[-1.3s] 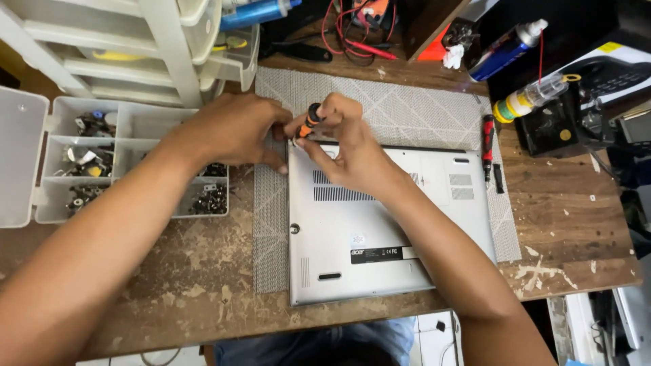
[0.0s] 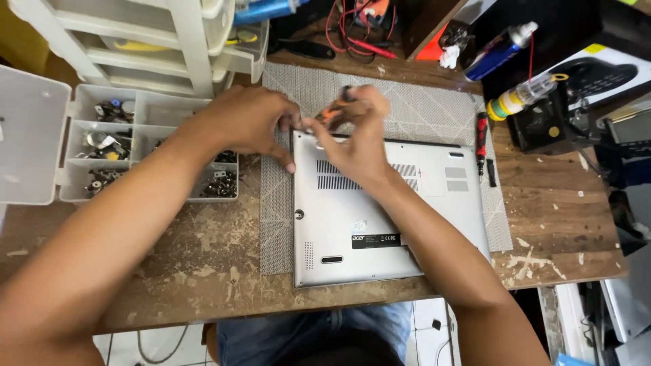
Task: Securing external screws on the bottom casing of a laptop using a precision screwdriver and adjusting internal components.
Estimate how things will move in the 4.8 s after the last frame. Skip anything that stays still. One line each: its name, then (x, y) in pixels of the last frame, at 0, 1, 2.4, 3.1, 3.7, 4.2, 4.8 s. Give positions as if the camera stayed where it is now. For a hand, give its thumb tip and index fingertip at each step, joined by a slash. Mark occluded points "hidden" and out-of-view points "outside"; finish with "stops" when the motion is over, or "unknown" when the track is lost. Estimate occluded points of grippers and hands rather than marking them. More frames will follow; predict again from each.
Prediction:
orange and black precision screwdriver: (332, 110) (389, 127) (364, 149) (366, 152) (365, 146) (375, 141) (373, 144)
silver Acer laptop: (388, 207) (392, 173) (389, 167) stops
left hand: (292, 176)/(294, 136) (297, 140)/(311, 102) (320, 179)/(332, 165) (314, 171)/(315, 171) (317, 167)/(316, 169) (314, 164)/(313, 161) (312, 157)/(316, 142)
right hand: (308, 124)/(350, 95) (372, 133)/(411, 97) (346, 159)/(402, 103) (343, 158)/(396, 113) (352, 147)/(380, 121) (361, 141)/(394, 122) (361, 145)/(395, 124)

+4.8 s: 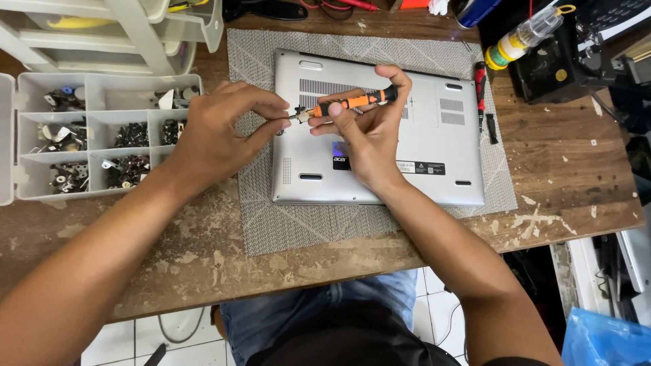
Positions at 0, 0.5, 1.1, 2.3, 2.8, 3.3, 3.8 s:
orange and black precision screwdriver: (348, 105) (343, 99) (303, 99) (286, 108) (294, 108) stops
left hand: (284, 127)/(285, 109) (288, 130)/(288, 101) (260, 139)/(266, 125) (259, 144)/(260, 126) (258, 143)/(262, 125) (260, 142)/(263, 128) (267, 142)/(264, 129)
right hand: (335, 107)/(371, 79) (331, 109)/(371, 74) (291, 117)/(320, 68) (279, 125)/(299, 89) (277, 122)/(309, 98) (286, 120)/(305, 86) (278, 128)/(308, 98)

